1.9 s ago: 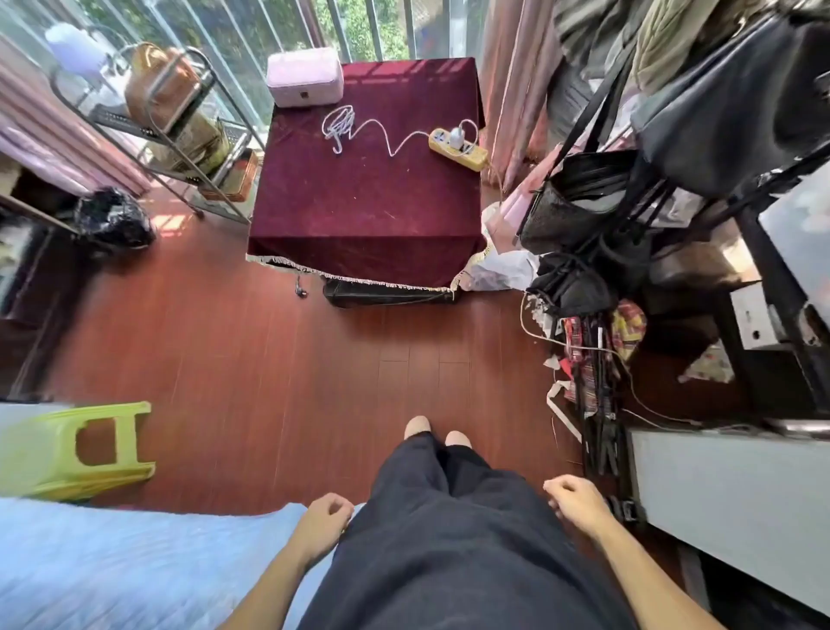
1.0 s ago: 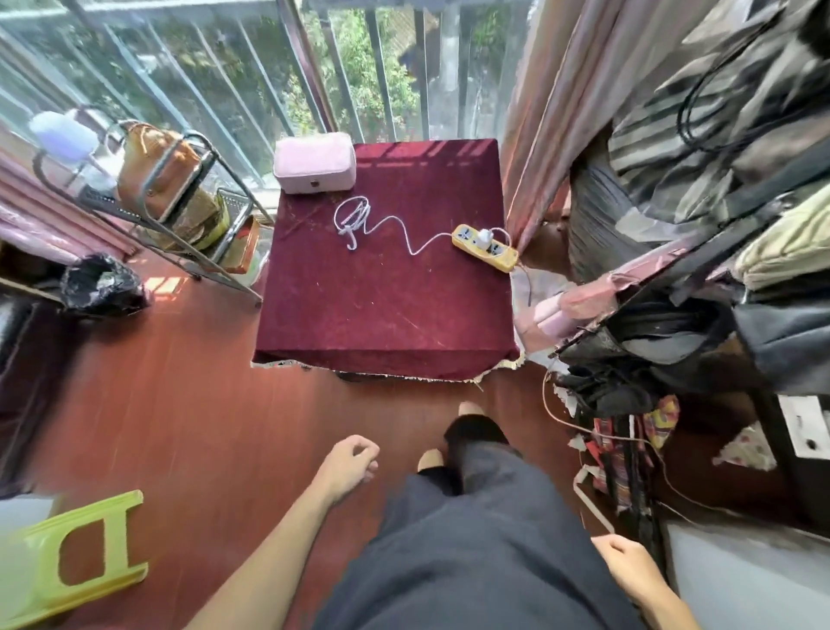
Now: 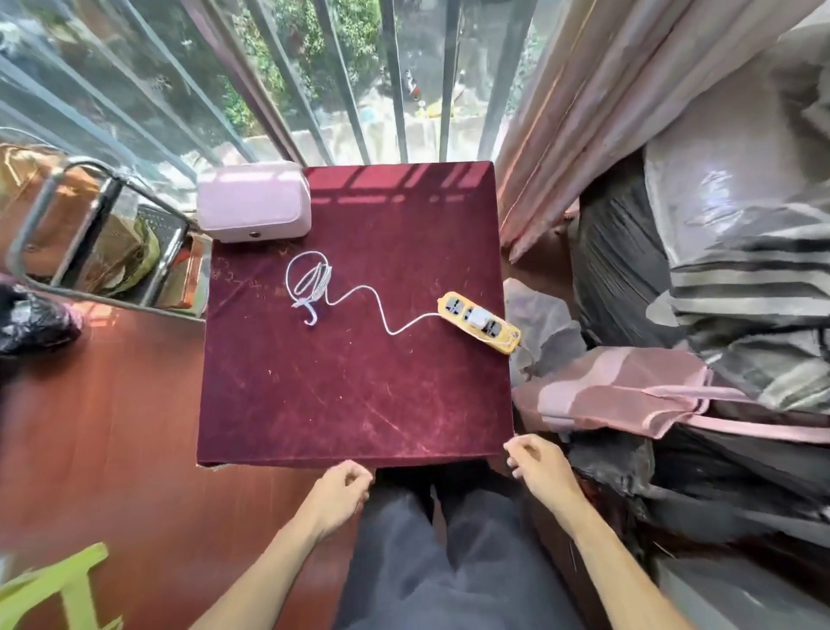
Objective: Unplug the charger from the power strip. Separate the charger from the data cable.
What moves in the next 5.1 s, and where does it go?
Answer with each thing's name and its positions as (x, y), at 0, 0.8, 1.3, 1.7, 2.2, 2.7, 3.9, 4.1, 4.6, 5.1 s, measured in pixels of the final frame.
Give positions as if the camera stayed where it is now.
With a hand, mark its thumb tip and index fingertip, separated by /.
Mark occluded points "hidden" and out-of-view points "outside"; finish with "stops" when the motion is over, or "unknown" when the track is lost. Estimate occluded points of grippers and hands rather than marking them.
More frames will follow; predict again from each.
white charger plug: (477, 317) (477, 317) (475, 314) (470, 320) (470, 321) (470, 320) (465, 351) (435, 385) (413, 388) (410, 396)
white data cable with strap: (340, 292) (340, 292) (340, 292) (340, 292) (340, 292) (340, 292) (344, 307) stops
left hand: (363, 484)/(366, 493) (438, 316)/(441, 297) (466, 325)/(460, 292) (462, 325)/(460, 295) (462, 324)/(461, 296) (463, 325)/(460, 295) (422, 339)/(423, 329) (427, 373)/(439, 376) (416, 387)/(421, 385) (410, 393)/(420, 395)
right hand: (509, 451)/(503, 459) (492, 286)/(479, 319) (463, 320)/(480, 322) (460, 324)/(480, 303) (460, 326)/(477, 304) (462, 321)/(479, 304) (455, 361)/(460, 348) (425, 398)/(435, 379) (419, 403)/(417, 403) (421, 400)/(410, 412)

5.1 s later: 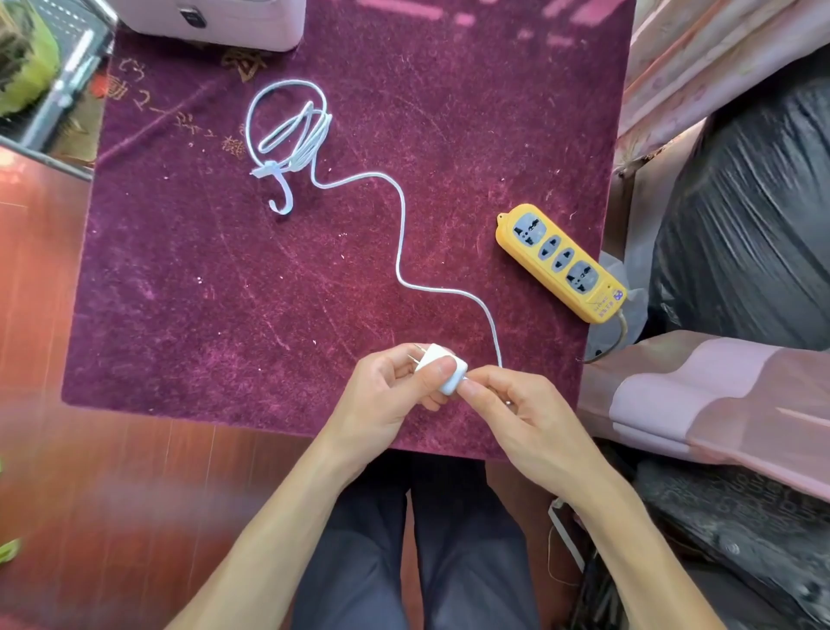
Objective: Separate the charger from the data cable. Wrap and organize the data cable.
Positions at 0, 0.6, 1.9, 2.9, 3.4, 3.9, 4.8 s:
white charger plug: (442, 368) (427, 395) (222, 370) hidden hidden hidden hidden
white data cable with strap: (353, 182) (345, 191) (329, 182) (222, 137) hidden outside hidden
left hand: (448, 363)/(459, 368) (442, 396)/(456, 404) (228, 372)/(199, 375) unknown
right hand: (463, 378)/(439, 395) (457, 419)/(424, 431) (481, 439)/(444, 424) unknown

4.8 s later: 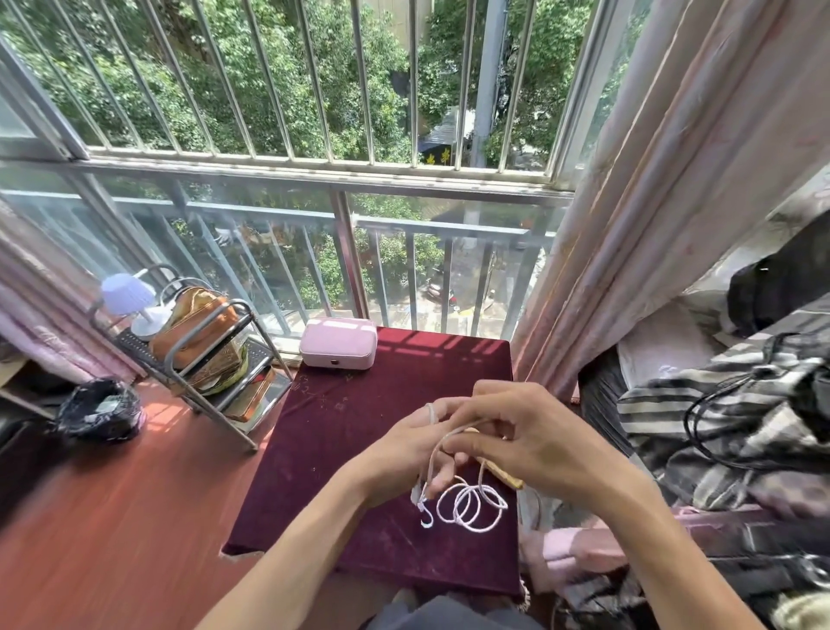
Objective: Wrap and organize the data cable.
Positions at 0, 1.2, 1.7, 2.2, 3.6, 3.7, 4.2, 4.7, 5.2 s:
white data cable with strap: (454, 487) (427, 474) (426, 481) (431, 470) (407, 477) (407, 480) (444, 513) (460, 511) (475, 503)
left hand: (473, 430)/(487, 431) (439, 353)/(475, 365) (457, 404)/(483, 442) (442, 390)/(513, 474) (423, 378)/(442, 372) (431, 390)/(448, 381) (440, 373)/(510, 426) (482, 418)/(511, 480) (494, 450)/(545, 477)
right hand: (443, 445)/(442, 441) (434, 451)/(417, 465) (421, 469)/(421, 473) (428, 434)/(445, 417) (415, 490)/(434, 498) (416, 493)/(421, 493) (420, 434)/(444, 400) (470, 376)/(452, 386) (471, 364)/(456, 379)

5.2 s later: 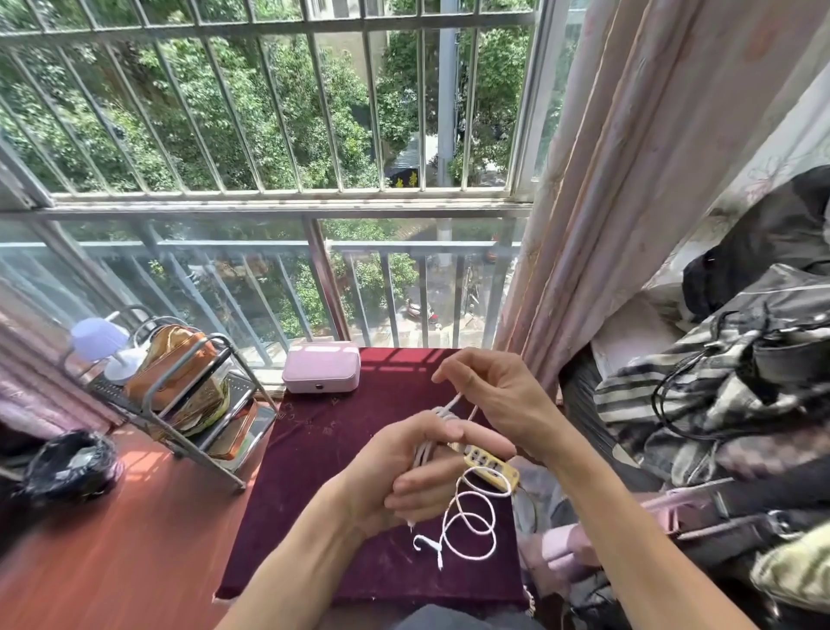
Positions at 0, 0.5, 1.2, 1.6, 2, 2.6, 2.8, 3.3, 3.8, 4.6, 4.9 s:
white data cable with strap: (460, 494) (438, 465) (439, 459) (449, 450) (444, 449) (408, 407) (405, 407) (418, 436) (429, 426) (409, 407) (408, 403)
left hand: (473, 441)/(521, 460) (428, 363)/(466, 336) (449, 415)/(477, 425) (431, 362)/(506, 412) (446, 365)/(485, 436) (420, 344)/(452, 343) (404, 338)/(438, 338) (441, 374)/(460, 385) (426, 361)/(493, 429) (416, 354)/(447, 373) (420, 353)/(448, 354)
right hand: (446, 365)/(434, 382) (426, 420)/(411, 442) (427, 448)/(430, 448) (427, 408)/(437, 379) (438, 373)/(438, 383) (429, 396)/(415, 416) (413, 431)/(407, 445) (429, 443)/(432, 451) (433, 386)/(437, 387) (441, 385)/(422, 389) (420, 438)/(427, 466)

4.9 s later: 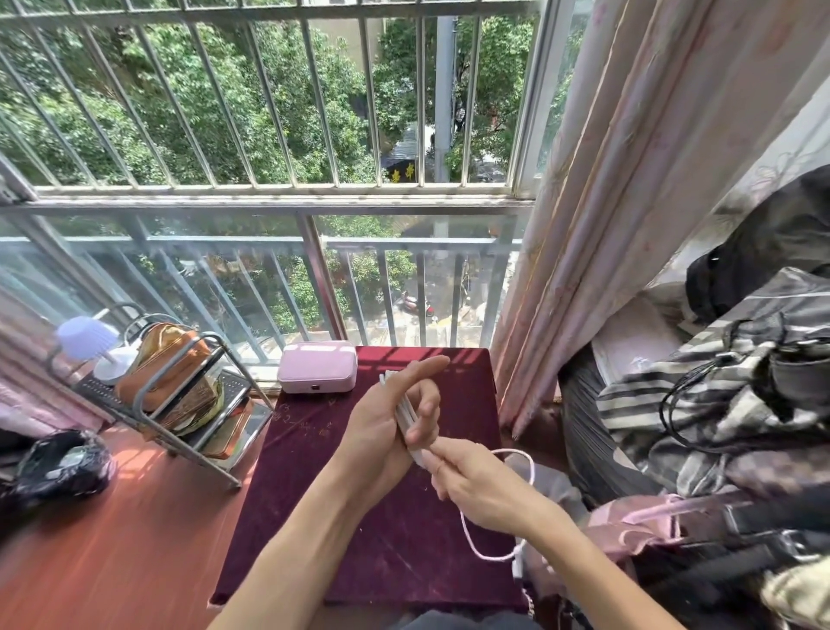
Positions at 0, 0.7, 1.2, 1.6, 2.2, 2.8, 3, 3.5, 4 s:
white data cable with strap: (409, 418) (409, 464) (423, 469) (419, 470) (405, 431) (408, 447) (415, 457) (426, 459) (416, 425)
left hand: (422, 367)/(451, 367) (448, 417)/(456, 461) (431, 399)/(452, 481) (449, 417)/(450, 475) (420, 395)/(447, 414) (439, 401)/(440, 390) (458, 423)/(476, 435) (444, 402)/(486, 480) (423, 371)/(442, 436)
right hand: (422, 453)/(428, 483) (425, 462)/(434, 466) (430, 426)/(441, 422) (441, 402)/(426, 405) (428, 423)/(405, 441) (429, 479)/(438, 481) (435, 469)/(441, 464) (442, 401)/(438, 407) (448, 390)/(433, 403)

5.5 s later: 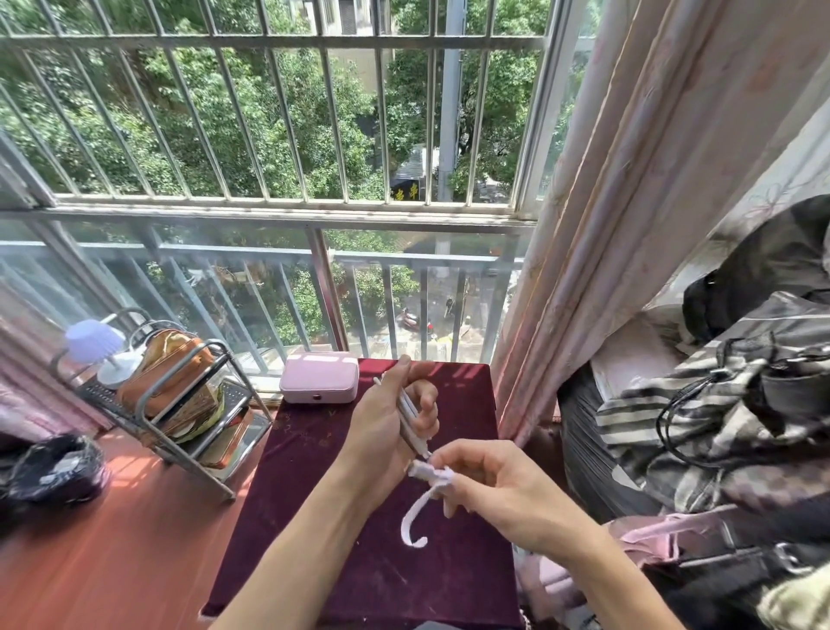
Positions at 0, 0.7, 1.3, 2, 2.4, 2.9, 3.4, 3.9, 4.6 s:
white data cable with strap: (414, 435) (421, 414) (436, 394) (480, 439) (486, 429) (484, 427) (482, 403) (509, 438) (495, 426)
left hand: (409, 357)/(435, 372) (453, 399)/(465, 381) (410, 354)/(482, 360) (485, 390)/(501, 407) (471, 377)/(465, 441) (471, 380)/(472, 441) (471, 373)/(462, 420) (493, 400)/(470, 454) (468, 368)/(503, 406)
right hand: (427, 477)/(421, 484) (437, 421)/(424, 395) (463, 390)/(452, 357) (492, 390)/(463, 375) (499, 412)/(487, 379) (497, 416)/(490, 417) (500, 417)/(497, 422) (494, 386)/(497, 346) (477, 437)/(484, 440)

